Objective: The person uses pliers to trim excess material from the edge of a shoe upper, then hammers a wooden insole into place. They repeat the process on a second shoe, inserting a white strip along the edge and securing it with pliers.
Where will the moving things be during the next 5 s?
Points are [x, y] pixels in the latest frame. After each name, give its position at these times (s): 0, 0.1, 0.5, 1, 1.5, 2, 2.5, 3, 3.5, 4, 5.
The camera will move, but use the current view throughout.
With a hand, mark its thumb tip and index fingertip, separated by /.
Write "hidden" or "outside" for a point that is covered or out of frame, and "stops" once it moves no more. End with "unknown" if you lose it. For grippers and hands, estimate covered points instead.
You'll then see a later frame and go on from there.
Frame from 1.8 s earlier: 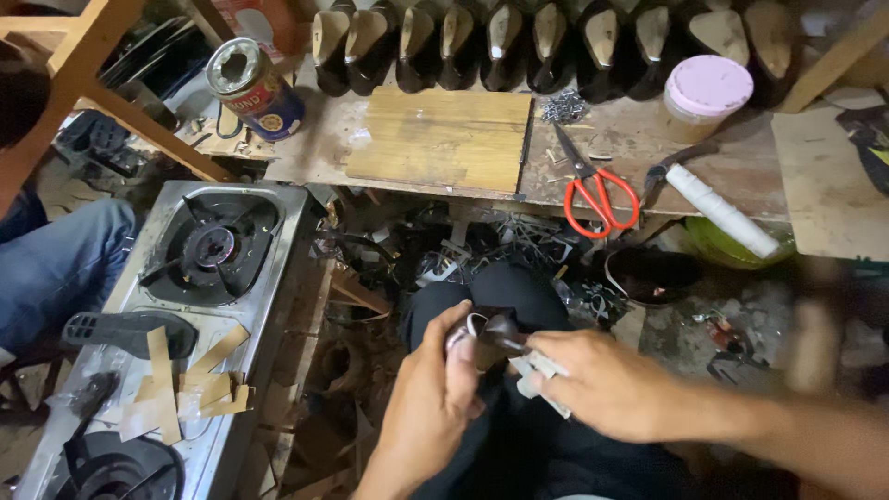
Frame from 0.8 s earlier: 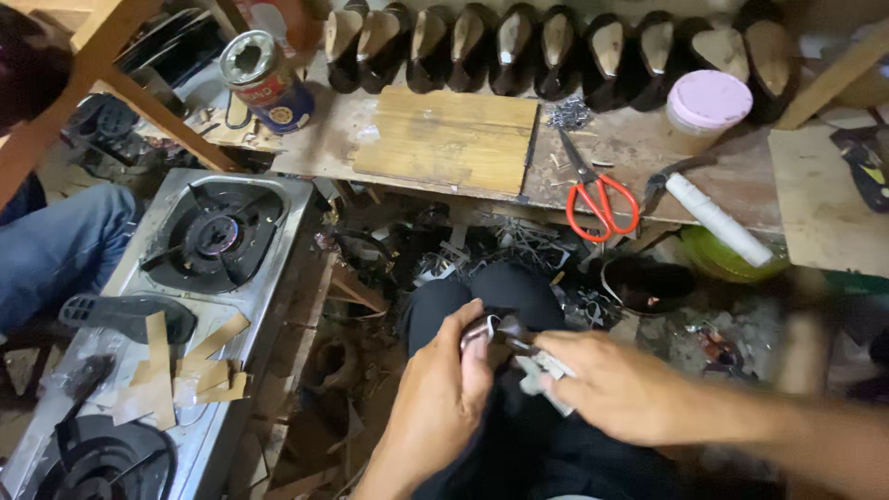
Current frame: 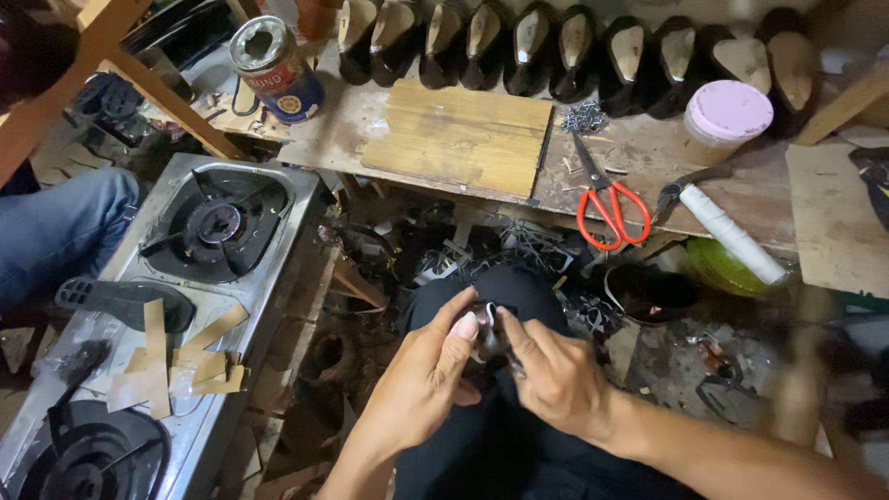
dark brown shoe on a wooden last: [482, 332] [484, 339] [496, 355] [499, 354] [500, 360] [488, 366] [490, 377] [482, 385] [481, 398] [485, 402] [479, 398]
pliers with white-wrapped handles: [513, 358] [510, 368] [549, 386] [530, 384] [531, 384] [529, 400] [518, 421] [512, 446] [515, 471] [524, 480] [512, 481]
left hand: [472, 323]/[477, 297] [471, 326]/[479, 303] [499, 365]/[483, 317] [486, 362]/[483, 317] [490, 356]/[487, 317] [473, 373]/[472, 336] [470, 382]/[468, 350] [467, 409]/[461, 378] [472, 434]/[463, 394] [479, 453]/[470, 416] [464, 448]/[451, 435]
right hand: [522, 360]/[505, 306] [514, 365]/[501, 312] [565, 417]/[533, 379] [530, 387]/[514, 334] [560, 396]/[520, 333] [542, 421]/[507, 357] [524, 441]/[502, 372] [518, 464]/[501, 393] [522, 490]/[510, 413] [525, 496]/[512, 435] [502, 490]/[510, 483]

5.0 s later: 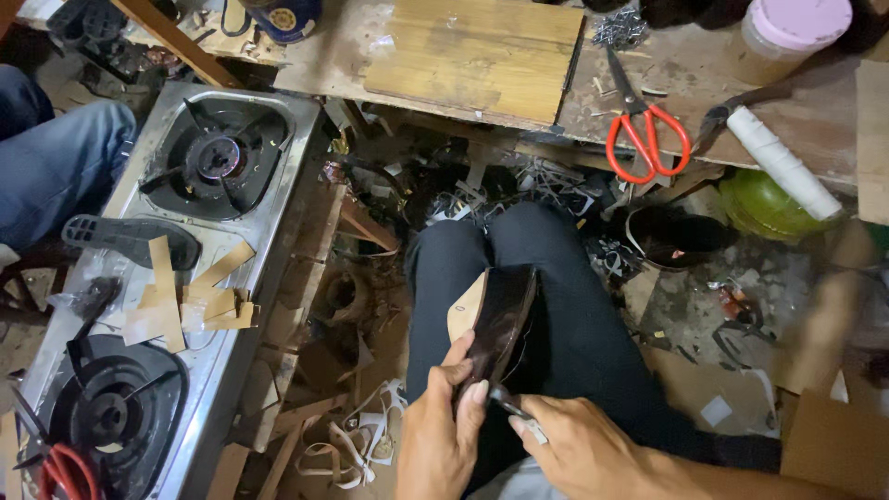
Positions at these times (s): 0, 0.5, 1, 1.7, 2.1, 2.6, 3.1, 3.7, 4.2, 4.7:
dark brown shoe on a wooden last: [492, 337] [488, 323] [479, 319] [524, 324] [533, 325] [527, 327] [523, 329] [521, 326] [522, 329] [524, 334]
pliers with white-wrapped handles: [524, 418] [505, 382] [522, 363] [569, 424] stops
hammer with white-wrapped handle: [767, 150] [767, 150] [767, 150] [762, 137] [869, 267] [756, 296] [572, 269] [761, 289] [575, 281] [633, 294]
left hand: [475, 386]/[463, 372] [454, 356]/[446, 343] [426, 334]/[434, 333] [521, 242]/[512, 239] [530, 247]/[528, 229] [485, 219]/[523, 227] [480, 222]/[520, 223] [475, 220]/[516, 219] stops
right hand: [514, 426]/[522, 420] [500, 394]/[503, 390] [490, 382]/[500, 378] [745, 159]/[779, 121] [769, 270]/[774, 264] [673, 322]/[647, 308] [571, 300]/[585, 282] [668, 308]/[643, 307] [585, 317]/[591, 301] [608, 317]/[611, 313]

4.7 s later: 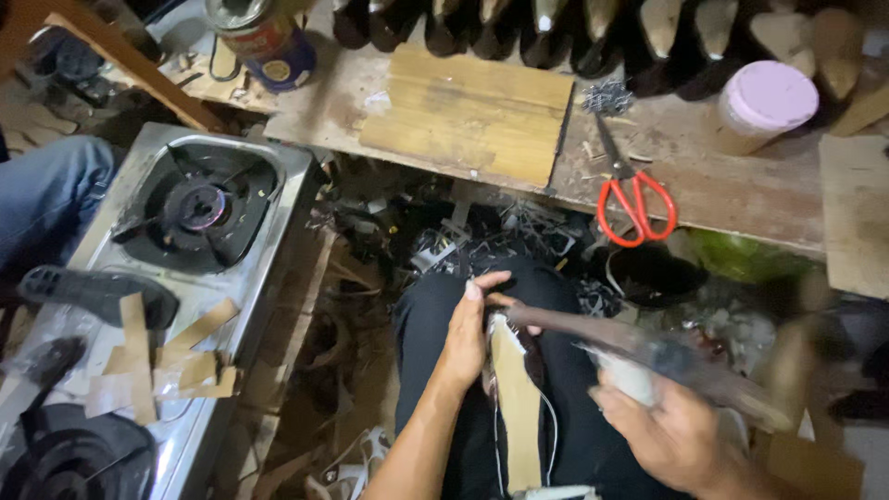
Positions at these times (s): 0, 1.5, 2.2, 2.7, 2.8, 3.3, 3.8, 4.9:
dark brown shoe on a wooden last: [518, 401] [516, 398] [503, 423] [491, 425] [491, 421] [503, 406] [516, 373] [555, 403]
hammer with white-wrapped handle: [629, 375] [683, 378] [616, 388] [595, 390] [642, 337] [779, 234] stops
left hand: [472, 283]/[509, 276] [471, 284]/[508, 275] [434, 327]/[482, 351] [416, 328]/[461, 347] [417, 331]/[462, 344] [449, 339]/[481, 324] [423, 284]/[460, 261] [486, 370]/[499, 304]
right hand: [603, 389]/[604, 382] [624, 384]/[612, 371] [599, 404]/[585, 364] [580, 403]/[570, 377] [621, 354]/[619, 337] [704, 270]/[714, 237] [568, 412]/[557, 369] [565, 431]/[554, 333]

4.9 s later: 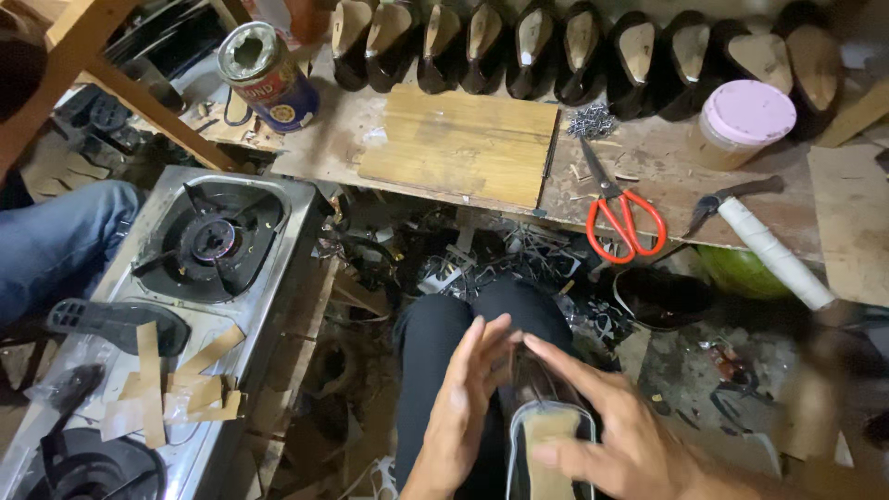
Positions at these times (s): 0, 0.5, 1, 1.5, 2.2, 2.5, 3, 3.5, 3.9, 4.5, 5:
dark brown shoe on a wooden last: [545, 424] [530, 440] [544, 450] [565, 456] [567, 451] [568, 453] [565, 452] [554, 448] [464, 411] [496, 409] [507, 411]
pliers with white-wrapped handles: hidden hidden hidden hidden hidden hidden hidden hidden hidden [597, 413] [579, 436]
left hand: [470, 389]/[487, 324] [506, 429]/[504, 340] [508, 405]/[520, 343] [541, 397]/[547, 345] [541, 384]/[554, 345] [540, 378]/[551, 348] [538, 369]/[550, 347] [531, 383]/[531, 345] [453, 367]/[437, 312] [499, 394]/[468, 334] [514, 405]/[482, 338]
right hand: [558, 453]/[545, 352] [530, 407]/[524, 340] [557, 403]/[548, 372] [568, 407]/[572, 379] [581, 394]/[597, 384] [586, 388]/[588, 378] [582, 395]/[589, 378] [582, 369]/[580, 358] outside/[554, 495] [604, 437]/[582, 406] [563, 461]/[558, 457]

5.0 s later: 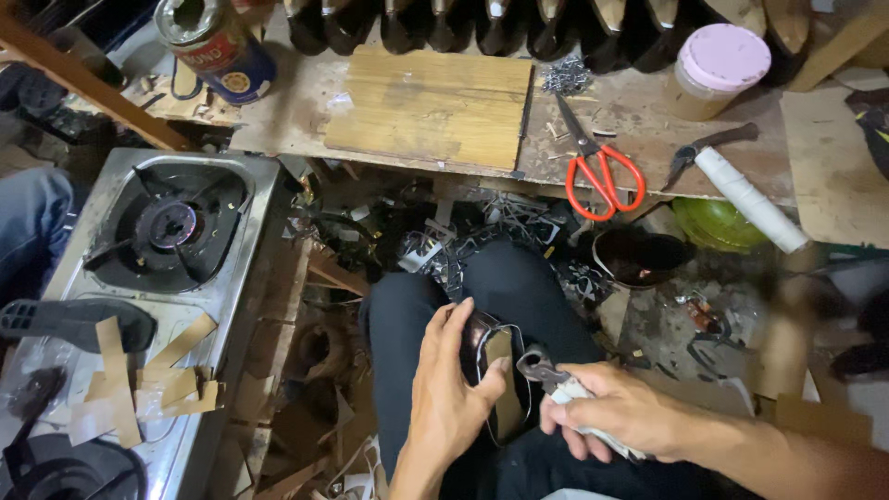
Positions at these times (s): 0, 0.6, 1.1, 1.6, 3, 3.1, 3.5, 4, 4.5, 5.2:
dark brown shoe on a wooden last: [495, 372] [484, 373] [482, 374] [498, 372] [540, 379] [539, 371] [509, 350] [519, 345] [521, 342] [527, 345]
pliers with white-wrapped handles: [567, 392] [521, 363] [581, 134] [549, 382] [639, 383] [634, 376] [560, 362] [588, 362] [590, 359] [593, 366]
left hand: [502, 366]/[465, 302] [479, 352]/[444, 297] [475, 355]/[441, 298] [499, 362]/[457, 293] [561, 406]/[532, 328] [559, 397]/[525, 324] [519, 359]/[493, 296] [533, 363]/[510, 295] [539, 365]/[513, 293] [542, 370]/[517, 295]
right hand: [552, 416]/[548, 413] [510, 372]/[513, 366] [572, 131]/[563, 135] [568, 398]/[561, 406] [627, 402]/[602, 403] [628, 392]/[594, 380] [552, 375]/[547, 338] [590, 375]/[570, 376] [590, 372]/[571, 374] [590, 379]/[574, 382]

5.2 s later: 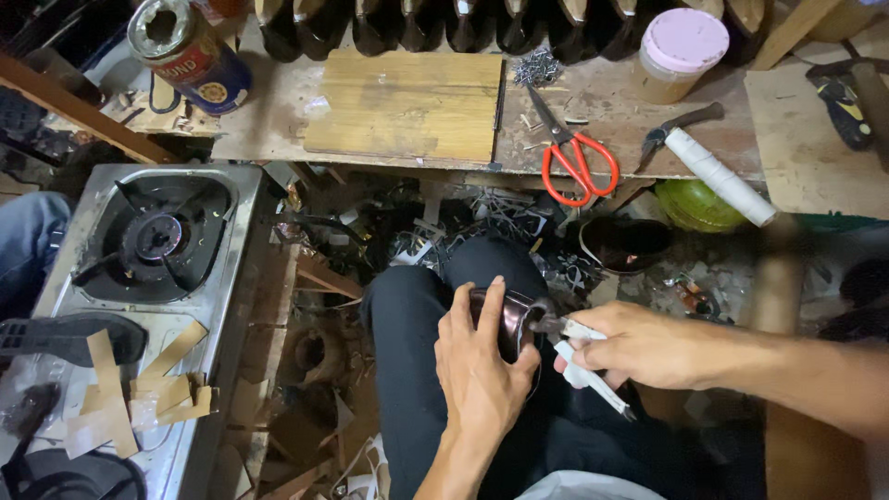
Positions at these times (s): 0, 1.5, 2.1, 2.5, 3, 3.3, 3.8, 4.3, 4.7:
dark brown shoe on a wooden last: [510, 329] [499, 336] [485, 359] [483, 372] [489, 375] [498, 375] [498, 378] [488, 392] [516, 383]
pliers with white-wrapped handles: [575, 346] [533, 356] [551, 371] [548, 390] [553, 409] [552, 426] [552, 427] [554, 414] [583, 392]
left hand: [526, 353]/[498, 281] [512, 351]/[480, 282] [468, 340]/[451, 292] [465, 374]/[458, 320] [475, 379]/[463, 326] [495, 382]/[488, 330] [496, 380]/[482, 335] [460, 334]/[485, 329] [497, 320]/[513, 334]
right hand: [573, 358]/[559, 363] [526, 362]/[519, 342] [549, 380]/[530, 379] [555, 403]/[524, 401] [565, 437]/[529, 425] [559, 452]/[530, 450] [560, 453]/[530, 451] [561, 438]/[525, 422] [595, 411]/[560, 388]

